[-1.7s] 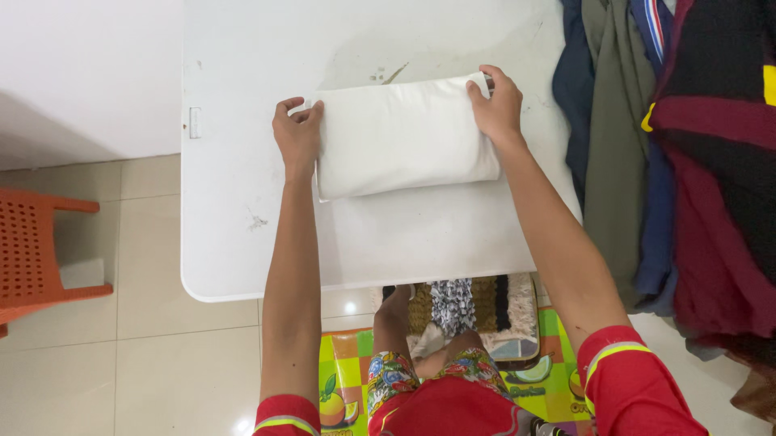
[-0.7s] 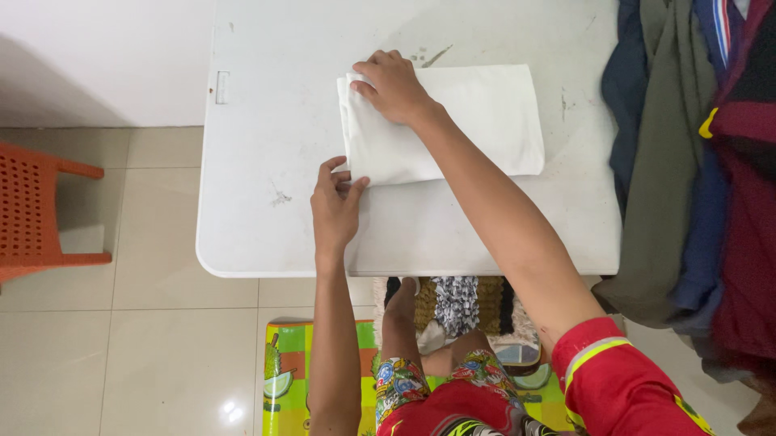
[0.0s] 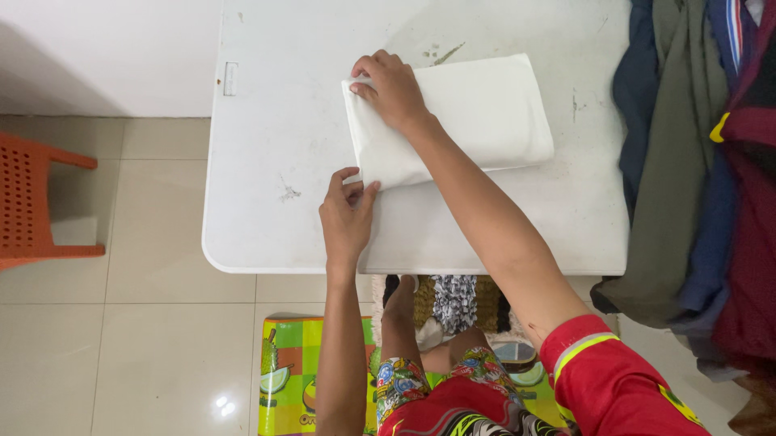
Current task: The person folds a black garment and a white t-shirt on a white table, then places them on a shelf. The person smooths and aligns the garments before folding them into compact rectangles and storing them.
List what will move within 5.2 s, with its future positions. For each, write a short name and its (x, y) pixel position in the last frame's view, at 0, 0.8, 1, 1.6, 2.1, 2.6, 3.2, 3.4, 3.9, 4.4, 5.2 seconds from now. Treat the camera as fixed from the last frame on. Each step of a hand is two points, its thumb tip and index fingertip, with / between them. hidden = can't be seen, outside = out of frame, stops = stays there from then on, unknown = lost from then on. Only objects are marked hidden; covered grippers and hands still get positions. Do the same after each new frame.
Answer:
folded white t-shirt: (449, 122) (439, 134) (439, 134) (439, 134) (439, 134) (439, 134) (444, 127) (440, 119) (472, 168) (479, 177) (403, 252)
left hand: (375, 182)/(357, 172) (435, 133)/(402, 99) (430, 131)/(386, 96) (402, 140)/(357, 108) (411, 125)/(381, 94) (413, 129)/(404, 92) (430, 115)/(401, 76) (442, 129)/(395, 89) (435, 117)/(404, 91) (431, 147)/(413, 134) (358, 340)/(340, 299)
right hand: (351, 89)/(357, 82) (481, 132)/(496, 90) (502, 126)/(523, 85) (468, 100)/(488, 57) (485, 154)/(496, 112) (487, 145)/(521, 110) (468, 141)/(486, 93) (476, 135)/(514, 72) (485, 180)/(532, 128) (555, 172)/(597, 144) (457, 181)/(434, 183)

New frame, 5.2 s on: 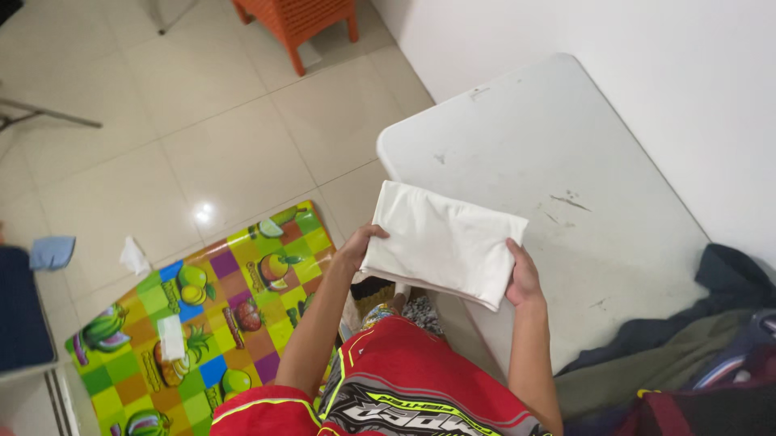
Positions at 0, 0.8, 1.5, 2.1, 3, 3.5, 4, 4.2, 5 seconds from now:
folded white t-shirt: (441, 243) (236, 295) outside outside outside outside stops
left hand: (385, 236)/(396, 218) (170, 376)/(158, 341) outside outside outside outside outside outside outside
right hand: (509, 241)/(497, 234) (253, 262)/(243, 240) outside outside outside outside outside outside outside

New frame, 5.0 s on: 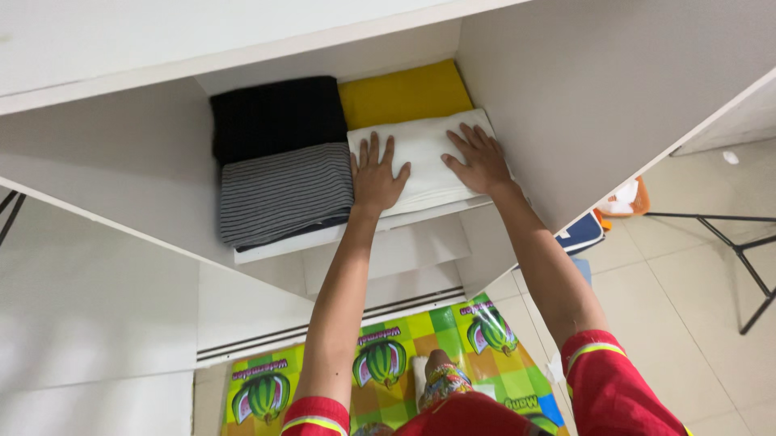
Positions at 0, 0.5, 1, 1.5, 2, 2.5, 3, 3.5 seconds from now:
left hand: (408, 164)/(389, 137) (406, 164)/(386, 136) (401, 164)/(394, 138) (381, 183)/(371, 158) (289, 233)/(269, 207) (169, 365)/(141, 338) outside outside
right hand: (444, 157)/(451, 131) (445, 153)/(452, 128) (436, 155)/(443, 128) (449, 163)/(459, 133) (394, 199)/(395, 154) (271, 288)/(261, 234) outside/(89, 419) outside

